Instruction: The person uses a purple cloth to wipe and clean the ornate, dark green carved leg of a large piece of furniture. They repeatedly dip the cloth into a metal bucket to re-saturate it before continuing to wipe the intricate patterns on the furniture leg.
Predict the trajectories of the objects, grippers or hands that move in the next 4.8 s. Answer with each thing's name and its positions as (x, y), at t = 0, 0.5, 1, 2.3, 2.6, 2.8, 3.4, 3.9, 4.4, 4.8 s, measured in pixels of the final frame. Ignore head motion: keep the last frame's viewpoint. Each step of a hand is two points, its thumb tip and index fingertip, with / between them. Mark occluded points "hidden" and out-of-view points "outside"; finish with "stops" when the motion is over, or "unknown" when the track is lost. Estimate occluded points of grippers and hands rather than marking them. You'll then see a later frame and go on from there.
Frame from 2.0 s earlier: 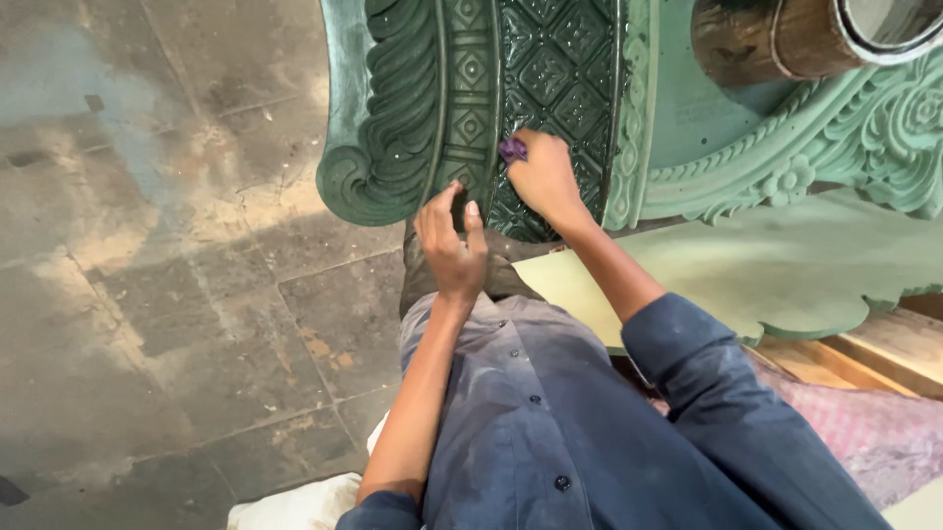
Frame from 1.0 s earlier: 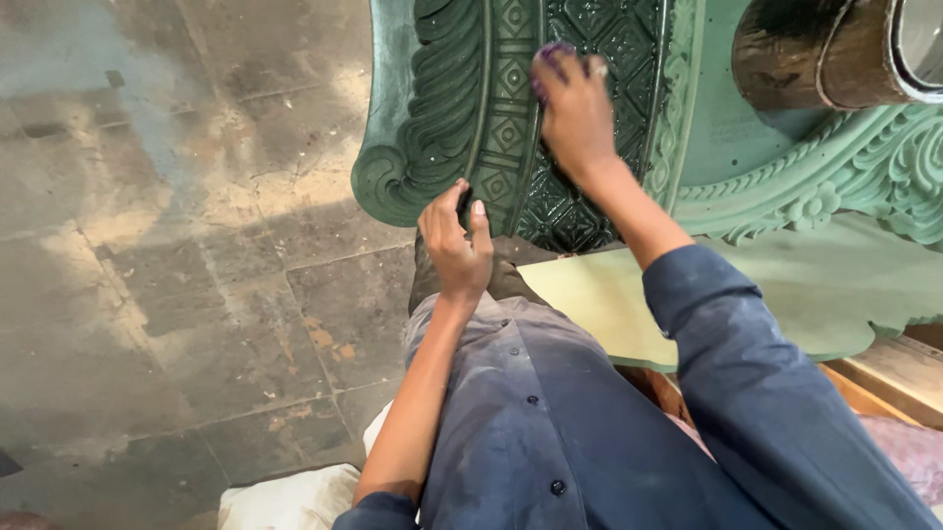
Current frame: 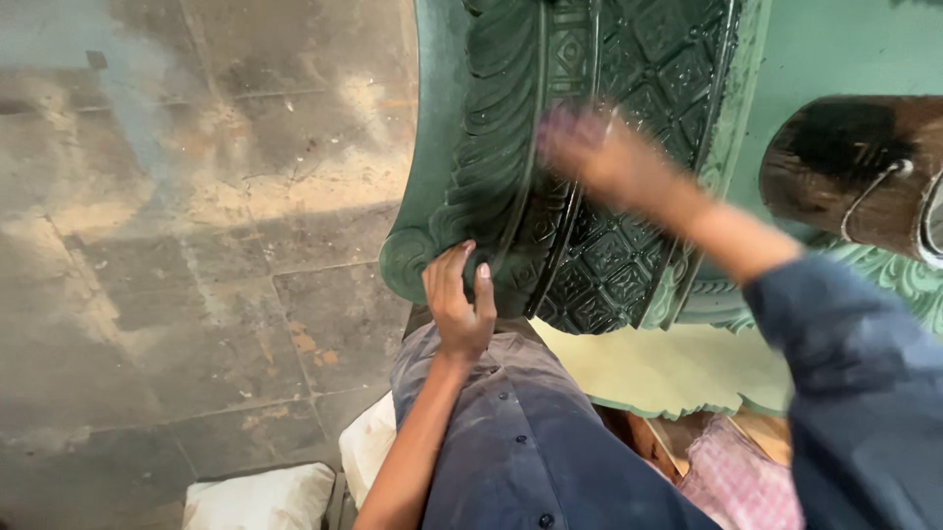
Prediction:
purple cloth: (560, 132) (497, 302) hidden hidden hidden (649, 168) (650, 150) (585, 220) (605, 258) (587, 288)
left hand: (482, 267)/(469, 246) (463, 275)/(447, 255) (459, 288)/(443, 269) (499, 233)/(489, 208) (507, 231)/(498, 205) (509, 234)/(499, 207) (520, 274)/(515, 249) (529, 305)/(524, 281) (537, 317)/(533, 293) (536, 316)/(533, 294)
right hand: (580, 174)/(545, 151) (505, 328)/(487, 315) unknown

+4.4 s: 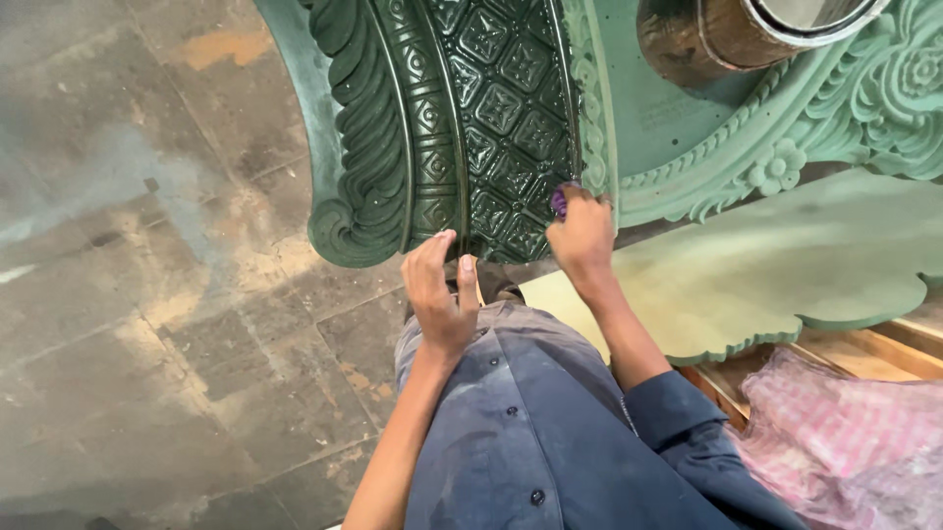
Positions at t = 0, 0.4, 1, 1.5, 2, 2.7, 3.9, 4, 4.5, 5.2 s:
purple cloth: (563, 200) (556, 236) (536, 229) (548, 259) (556, 245) (558, 233) (591, 236) (540, 256) (533, 260) (538, 247)
left hand: (466, 259)/(447, 234) (462, 257)/(444, 234) (469, 262)/(452, 237) (465, 261)/(448, 236) (465, 263)/(447, 238) (466, 248)/(455, 219) (474, 251)/(468, 221) (476, 250)/(472, 221) stops
right hand: (558, 219)/(555, 184) (549, 253)/(544, 216) (544, 251)/(536, 214) (542, 279)/(528, 245) (558, 245)/(557, 219) (560, 251)/(562, 218) (575, 258)/(585, 233) (533, 270)/(540, 245) (538, 261)/(550, 246) (529, 244)/(541, 227)

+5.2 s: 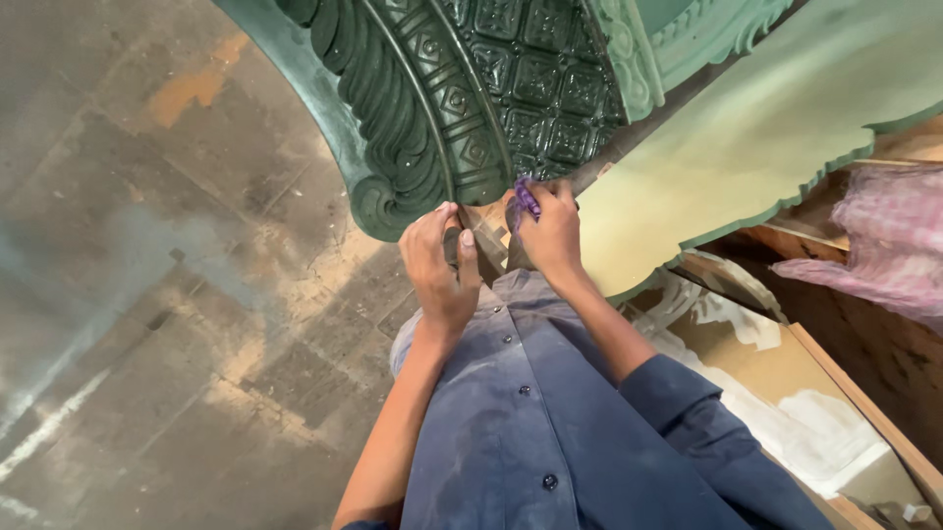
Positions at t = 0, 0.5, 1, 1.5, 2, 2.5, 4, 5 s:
purple cloth: (526, 197) (518, 174) (519, 177) (547, 119) (495, 135) (508, 153) (490, 169) (512, 134)
left hand: (463, 234)/(444, 209) (459, 234)/(440, 209) (453, 234)/(431, 210) (448, 234)/(430, 213) (475, 190)/(464, 163) (462, 184)/(448, 152) (437, 194)/(421, 170) (432, 199)/(413, 176)
right hand: (516, 199)/(521, 175) (523, 203)/(515, 173) (519, 197)/(519, 170) (553, 147)/(541, 120) (510, 177)/(489, 146) (516, 167)/(490, 148) (517, 184)/(487, 158) (512, 159)/(520, 105)

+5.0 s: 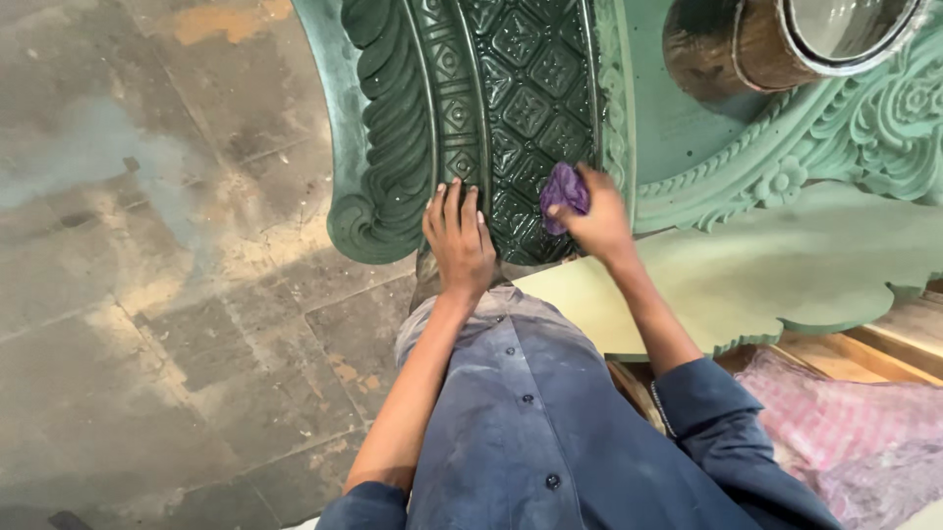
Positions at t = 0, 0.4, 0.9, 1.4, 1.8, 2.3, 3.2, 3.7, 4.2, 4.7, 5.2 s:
purple cloth: (563, 196) (561, 183) (552, 189) (509, 193) (514, 174) (502, 184) (508, 201) (506, 171) (497, 134) (516, 257) (549, 259)
left hand: (478, 218)/(473, 191) (478, 219)/(473, 192) (472, 217)/(464, 192) (459, 217)/(448, 193) (454, 216)/(443, 192) (453, 218)/(442, 194) (448, 219)/(436, 196) (448, 224)/(436, 200) (443, 232)/(430, 209) (439, 244)/(424, 224) (455, 246)/(440, 223)
right hand: (554, 216)/(578, 177) (561, 202)/(564, 180) (558, 193)/(561, 178) (527, 212)/(514, 183) (517, 186)/(520, 160) (512, 195)/(514, 169) (509, 208)/(515, 186) (508, 196)/(512, 166) (513, 158)/(504, 129) (536, 269)/(526, 245) (570, 277)/(559, 251)

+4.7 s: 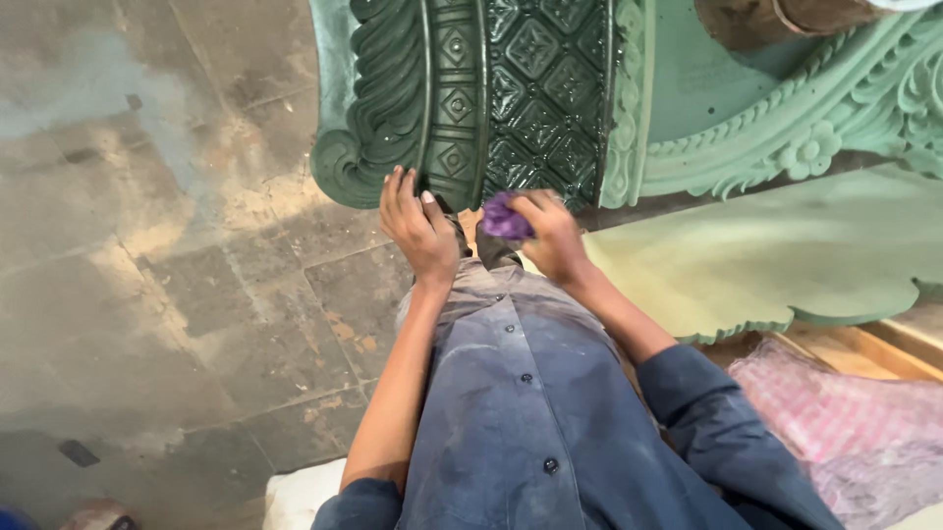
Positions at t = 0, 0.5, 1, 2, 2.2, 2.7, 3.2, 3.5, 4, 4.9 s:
purple cloth: (505, 216) (541, 223) (578, 212) (637, 157) (627, 169) (621, 153) (602, 136) (592, 132) (541, 49) outside
left hand: (425, 196)/(411, 174) (441, 199)/(426, 173) (440, 204)/(425, 178) (427, 199)/(410, 174) (430, 198)/(412, 172) (437, 180)/(422, 151) (422, 150)/(407, 121) (415, 134)/(398, 102) (411, 114)/(392, 83) outside
right hand: (526, 231)/(517, 203) (562, 243)/(552, 214) (599, 212)/(573, 193) (623, 179)/(636, 141) (615, 173)/(632, 150) (603, 171)/(624, 148) (590, 159)/(613, 139) (583, 141)/(606, 116) (547, 52)/(551, 29) outside

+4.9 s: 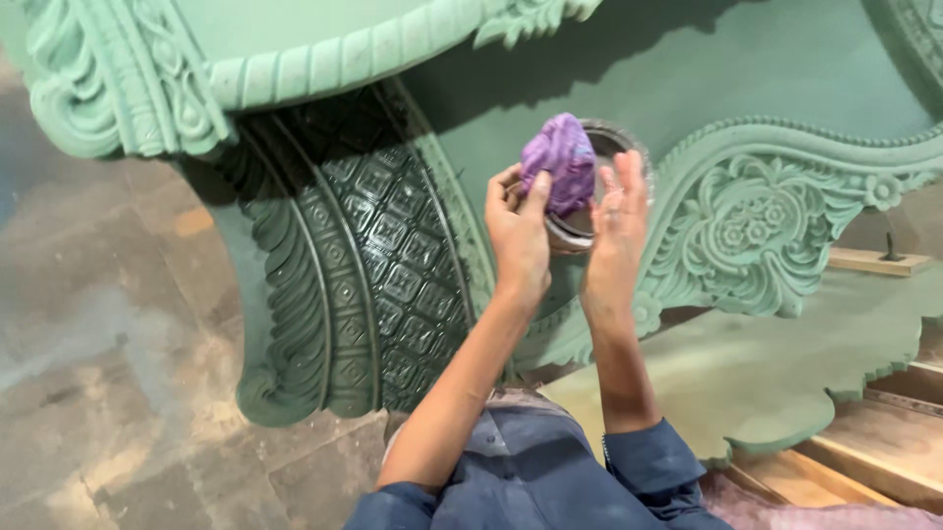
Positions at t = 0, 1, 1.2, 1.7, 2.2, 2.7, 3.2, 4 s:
purple cloth: (560, 162) (572, 176) (559, 186) (632, 139) (545, 186) (581, 172) (610, 160) (629, 165)
left hand: (544, 181)/(535, 172) (407, 273)/(421, 264) (370, 311)/(383, 301) (377, 311)/(388, 302) (474, 259)/(460, 244) (531, 193)/(519, 178) (578, 183)/(558, 168) (604, 150)/(602, 142)
right hand: (612, 193)/(620, 158) (572, 193)/(558, 164) (571, 190)/(550, 171) (628, 134)/(606, 119) (547, 186)/(532, 176) (592, 167)/(578, 146) (627, 151)/(623, 135) (644, 157)/(643, 136)

